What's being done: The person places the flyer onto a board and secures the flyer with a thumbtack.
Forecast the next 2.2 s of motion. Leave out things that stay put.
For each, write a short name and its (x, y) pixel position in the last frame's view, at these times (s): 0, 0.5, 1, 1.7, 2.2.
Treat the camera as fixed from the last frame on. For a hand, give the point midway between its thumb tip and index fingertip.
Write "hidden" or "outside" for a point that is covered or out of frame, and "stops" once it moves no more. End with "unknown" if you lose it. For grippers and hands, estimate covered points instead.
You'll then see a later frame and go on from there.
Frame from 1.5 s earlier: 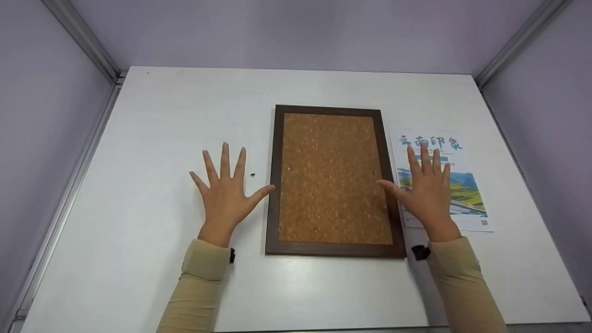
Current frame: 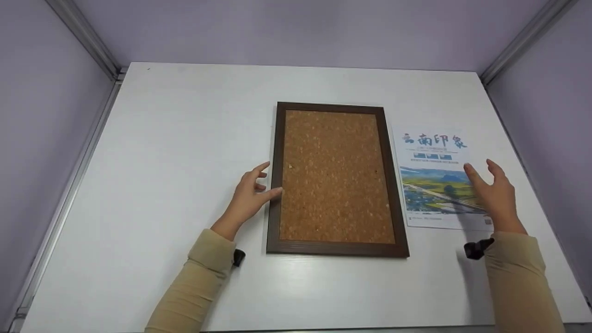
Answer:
right hand: (478, 162) (485, 175) (478, 183) unknown

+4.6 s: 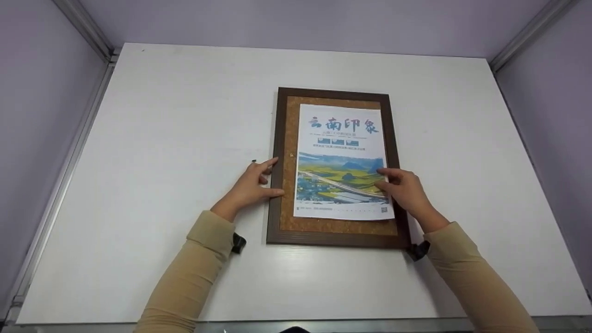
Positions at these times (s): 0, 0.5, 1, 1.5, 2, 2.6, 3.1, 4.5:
small dark thumbtack: (253, 161) (253, 161) (253, 161) (253, 161) (253, 161) (260, 147) (262, 148) (335, 122)
left hand: (282, 173) (285, 168) (287, 163) (286, 161) (252, 145) (263, 146) (265, 149) (338, 126)
right hand: (376, 175) (376, 176) (375, 177) (375, 177) (388, 165) (383, 168) stops

